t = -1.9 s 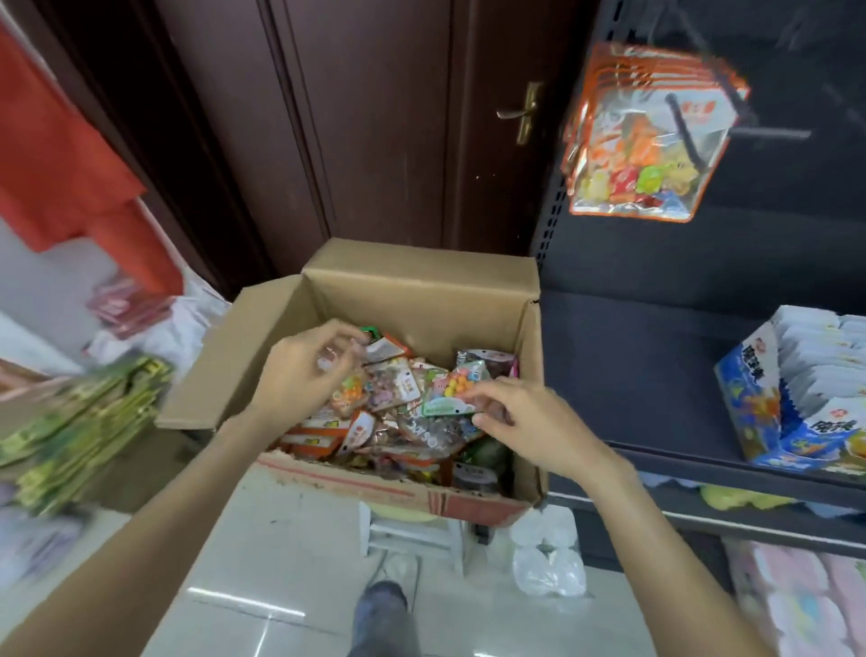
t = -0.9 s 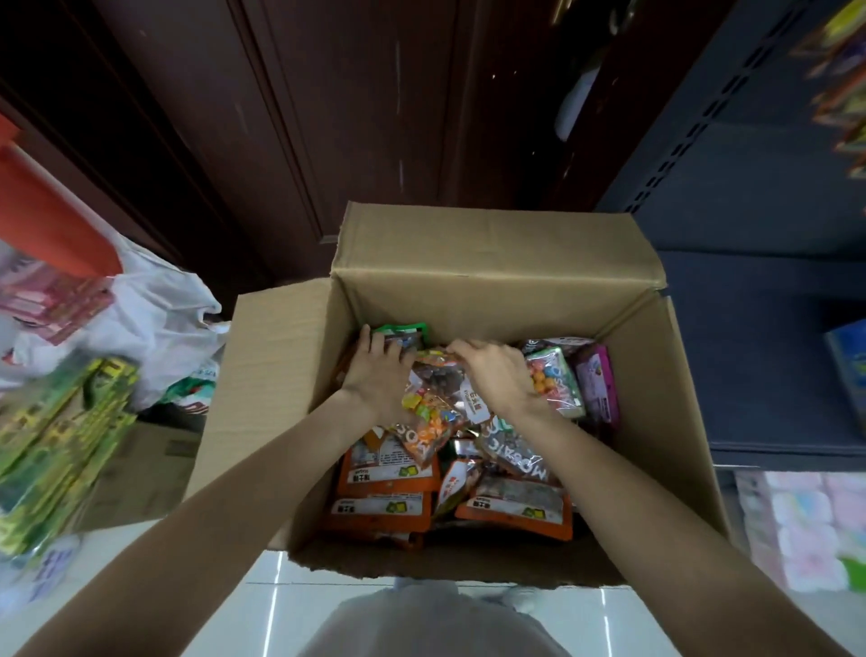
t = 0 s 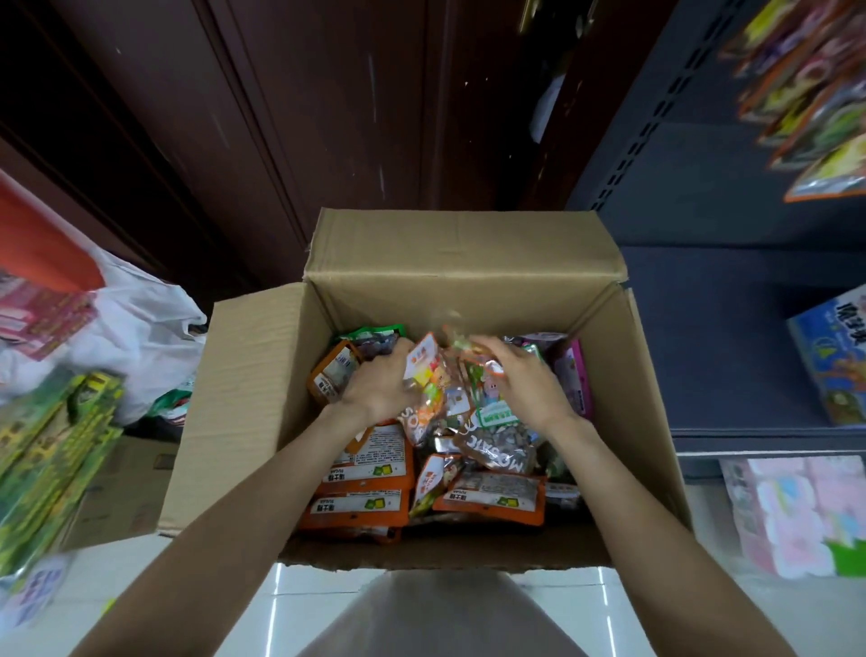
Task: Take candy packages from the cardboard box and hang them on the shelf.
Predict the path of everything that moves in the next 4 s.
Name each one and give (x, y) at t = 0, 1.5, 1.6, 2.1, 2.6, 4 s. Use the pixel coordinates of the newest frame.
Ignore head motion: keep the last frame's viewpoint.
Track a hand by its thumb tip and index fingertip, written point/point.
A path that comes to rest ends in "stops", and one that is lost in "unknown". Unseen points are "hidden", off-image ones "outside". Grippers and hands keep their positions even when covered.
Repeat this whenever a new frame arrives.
orange-edged fruit candy pouch: (426, 379) outside outside outside outside hidden
left hand: (426, 390)/(412, 354) outside outside outside outside outside
right hand: (499, 374)/(471, 333) outside outside outside outside outside

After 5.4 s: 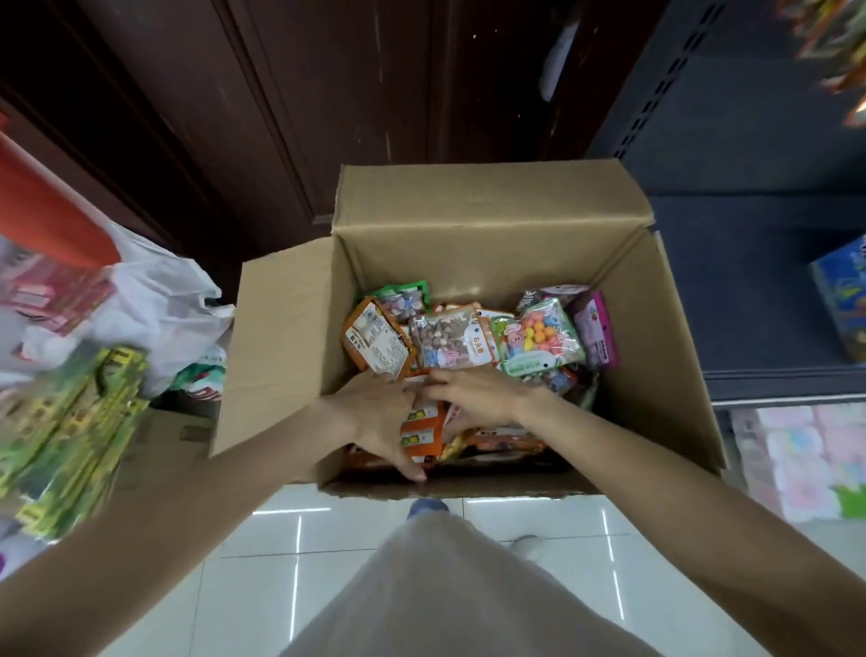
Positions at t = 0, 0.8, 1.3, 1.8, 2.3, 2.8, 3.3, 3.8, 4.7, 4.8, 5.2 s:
orange-edged fruit candy pouch: hidden hidden (696, 300) outside hidden hidden outside hidden hidden hidden hidden
orange-edged fruit candy pouch: hidden (471, 296) (547, 311) (620, 335) outside outside outside outside outside outside outside
orange-edged fruit candy pouch: hidden hidden hidden hidden hidden hidden hidden (665, 280) (832, 267) (840, 266) (784, 230)
left hand: (419, 456)/(418, 398) (435, 284)/(451, 273) (514, 279)/(509, 261) (572, 295)/(594, 284) outside outside outside outside outside outside outside
right hand: (436, 432)/(414, 393) (541, 305)/(569, 221) (601, 271)/(615, 221) outside outside outside outside outside outside outside outside

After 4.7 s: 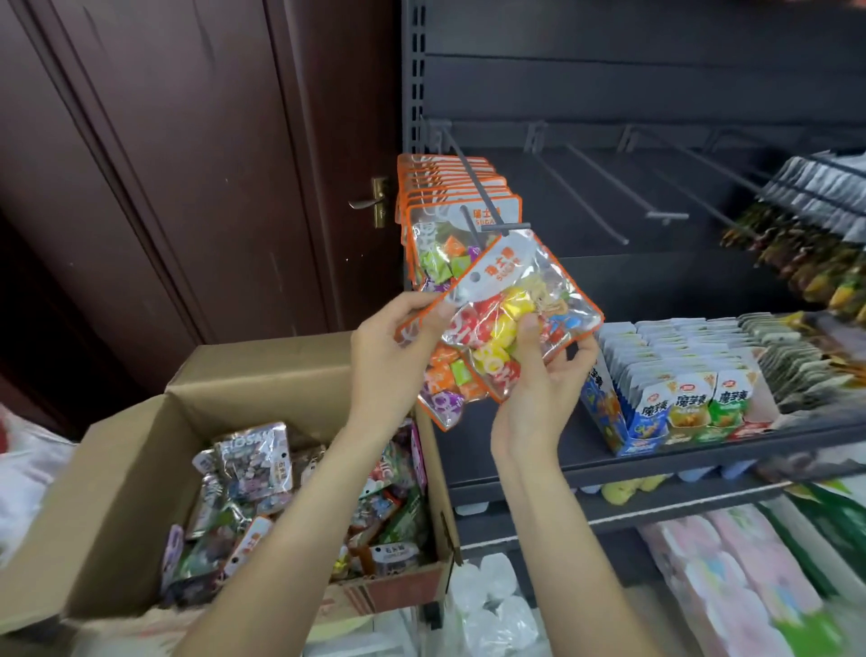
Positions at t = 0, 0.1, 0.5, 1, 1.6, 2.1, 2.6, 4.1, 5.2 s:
orange-edged fruit candy pouch: (514, 314) (517, 307) (499, 301) (461, 247) (466, 223) (466, 223) hidden hidden hidden
orange-edged fruit candy pouch: (447, 368) (447, 367) (425, 352) (367, 347) (456, 326) (484, 299) (469, 248) (461, 250) (461, 250)
orange-edged fruit candy pouch: hidden hidden hidden hidden hidden hidden hidden (296, 518) (228, 444)
left hand: (452, 302)/(454, 300) (457, 299)/(450, 295) (434, 283)/(428, 285) (381, 293)/(378, 297) (453, 283)/(458, 264) (456, 275)/(461, 246) (464, 265)/(436, 196) (274, 552)/(289, 486) (237, 442)/(233, 443)
right hand: (528, 316)/(564, 309) (530, 311)/(562, 309) (507, 302)/(542, 303) (463, 253)/(517, 243) (516, 287)/(539, 255) (527, 276)/(515, 245) (469, 262)/(497, 229) (308, 523)/(306, 486) (347, 443)/(356, 421)

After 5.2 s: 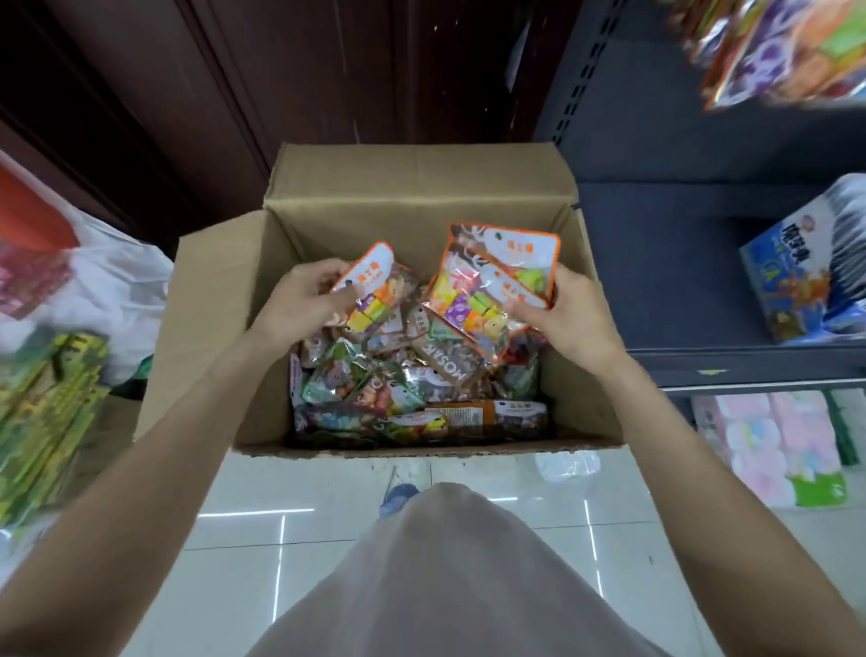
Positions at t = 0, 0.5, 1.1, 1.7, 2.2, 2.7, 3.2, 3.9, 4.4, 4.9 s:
orange-edged fruit candy pouch: (371, 291) (507, 273) outside outside outside hidden hidden hidden hidden hidden
orange-edged fruit candy pouch: (510, 257) (643, 220) outside outside outside outside outside outside outside outside
orange-edged fruit candy pouch: (480, 301) (576, 304) (746, 316) (741, 212) (769, 227) (714, 265) (717, 237) (716, 214) (726, 207) (748, 152)
left hand: (370, 286)/(367, 287) (474, 232)/(480, 228) outside outside outside outside outside outside outside outside
right hand: (502, 303)/(511, 277) (657, 268)/(649, 251) outside outside outside outside outside outside outside outside

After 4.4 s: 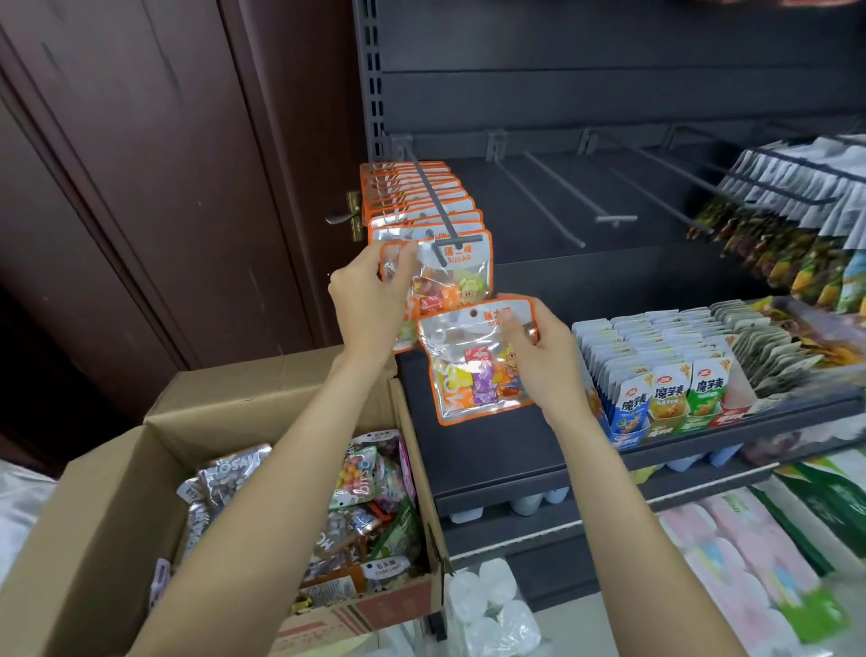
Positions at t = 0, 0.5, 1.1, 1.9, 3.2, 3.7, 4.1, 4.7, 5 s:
orange-edged fruit candy pouch: (438, 280) (431, 253) hidden hidden hidden hidden hidden hidden hidden
orange-edged fruit candy pouch: (480, 359) (452, 328) (447, 307) (436, 288) (444, 295) stops
orange-edged stone candy pouch: hidden hidden hidden hidden hidden hidden (314, 437) (354, 471) (448, 529)
orange-edged stone candy pouch: hidden hidden hidden hidden hidden hidden hidden (352, 421) (414, 462)
orange-edged stone candy pouch: hidden hidden hidden hidden (317, 575) (317, 575) (242, 424) (286, 458) (368, 523)
left hand: (409, 240)/(403, 261) (335, 255)/(329, 240) (423, 283)/(409, 253) (405, 283)/(385, 242) (308, 578)/(324, 553) (329, 535)/(352, 519) (247, 409)/(255, 417) (330, 427)/(335, 439) (398, 488)/(395, 477)
right hand: (506, 310)/(501, 312) (479, 269)/(485, 271) (474, 253)/(480, 263) (474, 265)/(498, 243) (353, 549)/(355, 559) (355, 541)/(355, 543) (377, 435)/(378, 434) (362, 487)/(350, 496) (439, 544)/(420, 548)

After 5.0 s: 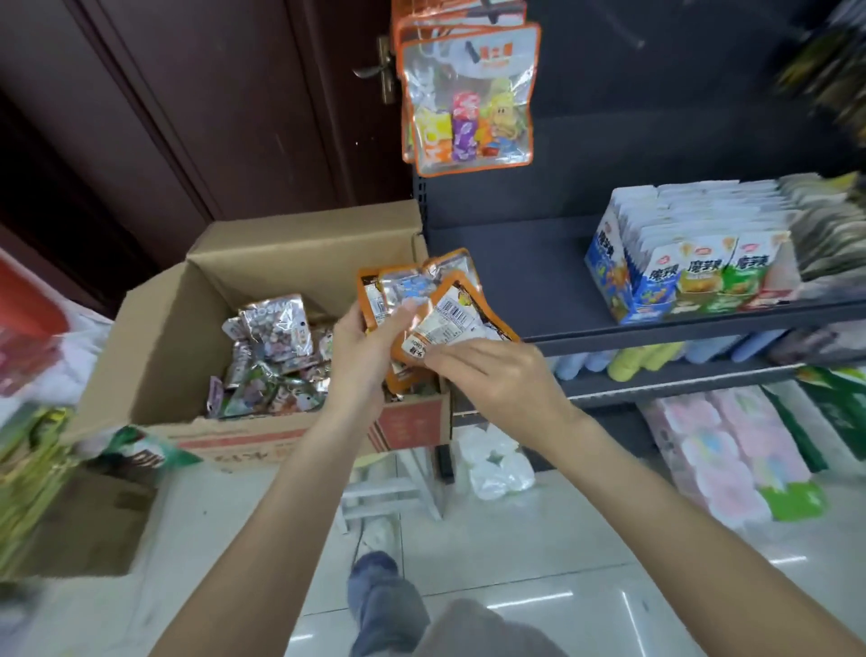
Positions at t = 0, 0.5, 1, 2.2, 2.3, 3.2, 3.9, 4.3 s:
orange-edged stone candy pouch: (456, 325) outside outside outside outside outside stops
orange-edged stone candy pouch: (430, 282) (652, 261) outside outside outside outside outside outside
orange-edged stone candy pouch: (383, 305) (657, 204) outside outside outside outside outside outside
left hand: (414, 301)/(411, 296) (634, 236)/(632, 233) outside outside outside outside outside outside
right hand: (448, 352)/(431, 353) outside outside outside outside outside outside outside

